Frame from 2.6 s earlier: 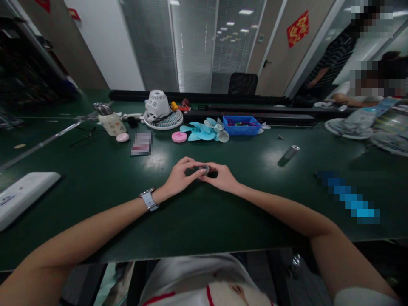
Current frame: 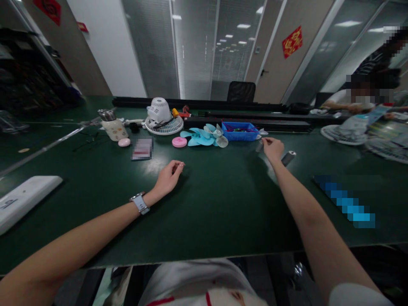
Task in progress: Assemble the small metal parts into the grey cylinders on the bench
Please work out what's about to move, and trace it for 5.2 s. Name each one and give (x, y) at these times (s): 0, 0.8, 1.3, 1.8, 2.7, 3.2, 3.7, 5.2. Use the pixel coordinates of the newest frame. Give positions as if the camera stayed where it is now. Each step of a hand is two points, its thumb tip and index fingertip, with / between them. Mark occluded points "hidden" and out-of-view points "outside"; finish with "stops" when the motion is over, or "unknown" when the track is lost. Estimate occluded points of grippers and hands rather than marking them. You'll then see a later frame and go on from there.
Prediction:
grey metal cylinder: (260, 147) (263, 147) (208, 170) (201, 179) (214, 167) (261, 148) stops
left hand: (183, 165)/(183, 166) (184, 166)/(184, 166) (192, 173)/(194, 166) (198, 175)/(199, 173) (190, 178)/(190, 171) (182, 169)/(186, 169) stops
right hand: (264, 139)/(264, 140) (257, 146)/(261, 146) (206, 177)/(206, 167) (197, 189)/(196, 176) (212, 173)/(213, 163) (255, 149)/(263, 145) (186, 189)/(185, 181) (261, 141)/(262, 141)

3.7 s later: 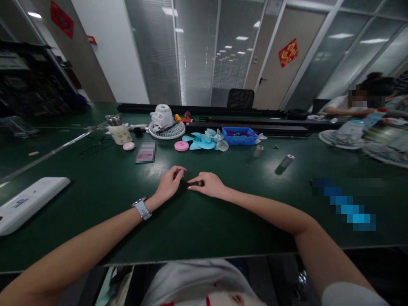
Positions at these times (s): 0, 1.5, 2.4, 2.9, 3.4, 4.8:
grey metal cylinder: (258, 151) (258, 151) (261, 153) (206, 172) (208, 175) (258, 153)
left hand: (183, 171)/(185, 170) (185, 173)/(186, 172) (184, 173)/(185, 171) (206, 172)/(209, 170) (198, 171)/(199, 170) (187, 164)/(187, 161)
right hand: (188, 190)/(187, 183) (261, 145)/(261, 145) (253, 155)/(259, 149) (204, 183)/(202, 172) (206, 184)/(205, 173) (206, 172)/(202, 162)

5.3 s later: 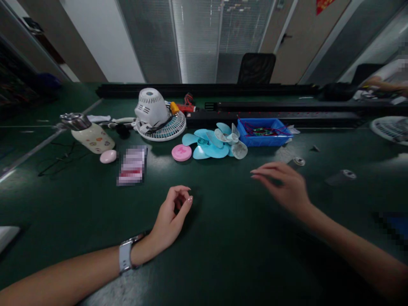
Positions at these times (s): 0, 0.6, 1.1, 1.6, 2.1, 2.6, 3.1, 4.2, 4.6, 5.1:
grey metal cylinder: (296, 164) (296, 164) (296, 164) (300, 166) (234, 232) (227, 238) (293, 183) (305, 180) stops
small metal ring: (251, 173) hidden hidden hidden hidden (221, 226) (203, 229) hidden hidden hidden
left hand: (190, 198)/(189, 191) (187, 194)/(185, 186) (188, 195)/(185, 186) (190, 195)/(186, 186) (226, 237)/(227, 215) (218, 232)/(217, 221) (199, 223)/(201, 204) (192, 217)/(188, 200) stops
right hand: (256, 179)/(252, 175) (303, 159)/(302, 157) (301, 157)/(299, 157) (286, 167)/(292, 157) (226, 247)/(222, 224) (220, 253)/(218, 228) (276, 185)/(279, 176) (229, 230)/(216, 226) (314, 166)/(306, 157) (314, 166)/(305, 158)

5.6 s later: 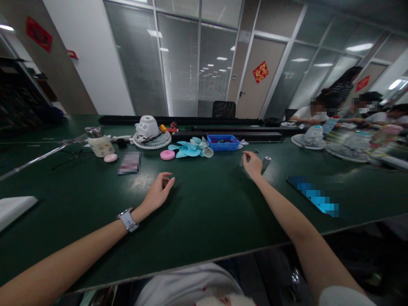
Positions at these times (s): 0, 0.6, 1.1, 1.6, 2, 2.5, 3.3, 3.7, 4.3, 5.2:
grey metal cylinder: (243, 162) (245, 159) (244, 161) (204, 178) (192, 190) (191, 190) (213, 175) (207, 178) (210, 179) (205, 182)
left hand: (174, 179)/(172, 175) (175, 180)/(172, 175) (175, 182)/(172, 176) (182, 185)/(182, 180) (190, 189)/(193, 184) (175, 185)/(177, 182) (175, 185)/(176, 182) (175, 185)/(176, 183) (174, 183)/(175, 182) (173, 182)/(168, 173)
right hand: (245, 156)/(244, 152) (240, 161)/(245, 155) (240, 161)/(245, 158) (201, 184)/(202, 176) (187, 199)/(188, 192) (186, 200)/(186, 188) (212, 171)/(206, 173) (208, 172)/(200, 174) (207, 172)/(203, 174) (206, 175)/(201, 176)

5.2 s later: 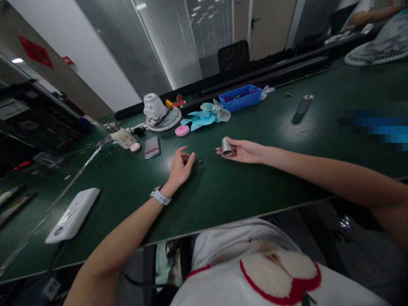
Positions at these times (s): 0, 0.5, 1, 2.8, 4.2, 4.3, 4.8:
grey metal cylinder: (227, 146) (228, 147) (225, 153) hidden (279, 111) stops
right hand: (227, 139)/(222, 141) (226, 142)/(220, 143) (222, 156)/(220, 146) unknown

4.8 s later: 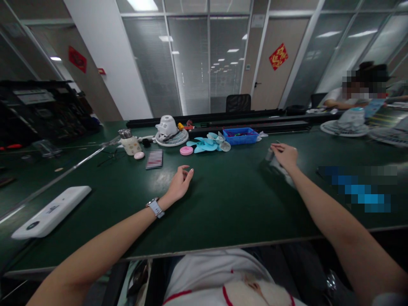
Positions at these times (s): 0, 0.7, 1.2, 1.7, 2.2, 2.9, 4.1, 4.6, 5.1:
grey metal cylinder: (270, 155) (270, 155) (270, 155) (269, 153) (213, 183) (213, 183) (267, 153) stops
left hand: (192, 170)/(189, 167) (192, 171)/(189, 167) (194, 172)/(190, 168) (196, 176)/(192, 170) (207, 181)/(209, 175) (201, 184)/(202, 183) (196, 177)/(198, 178) (194, 176)/(195, 175) (194, 176)/(195, 175)
right hand: (274, 147)/(273, 145) (270, 149)/(271, 147) (266, 153)/(270, 145) (260, 153)/(266, 151) (209, 193)/(207, 182) (209, 193)/(208, 181) (260, 151)/(268, 143) (208, 196)/(198, 188) (210, 191)/(202, 192)

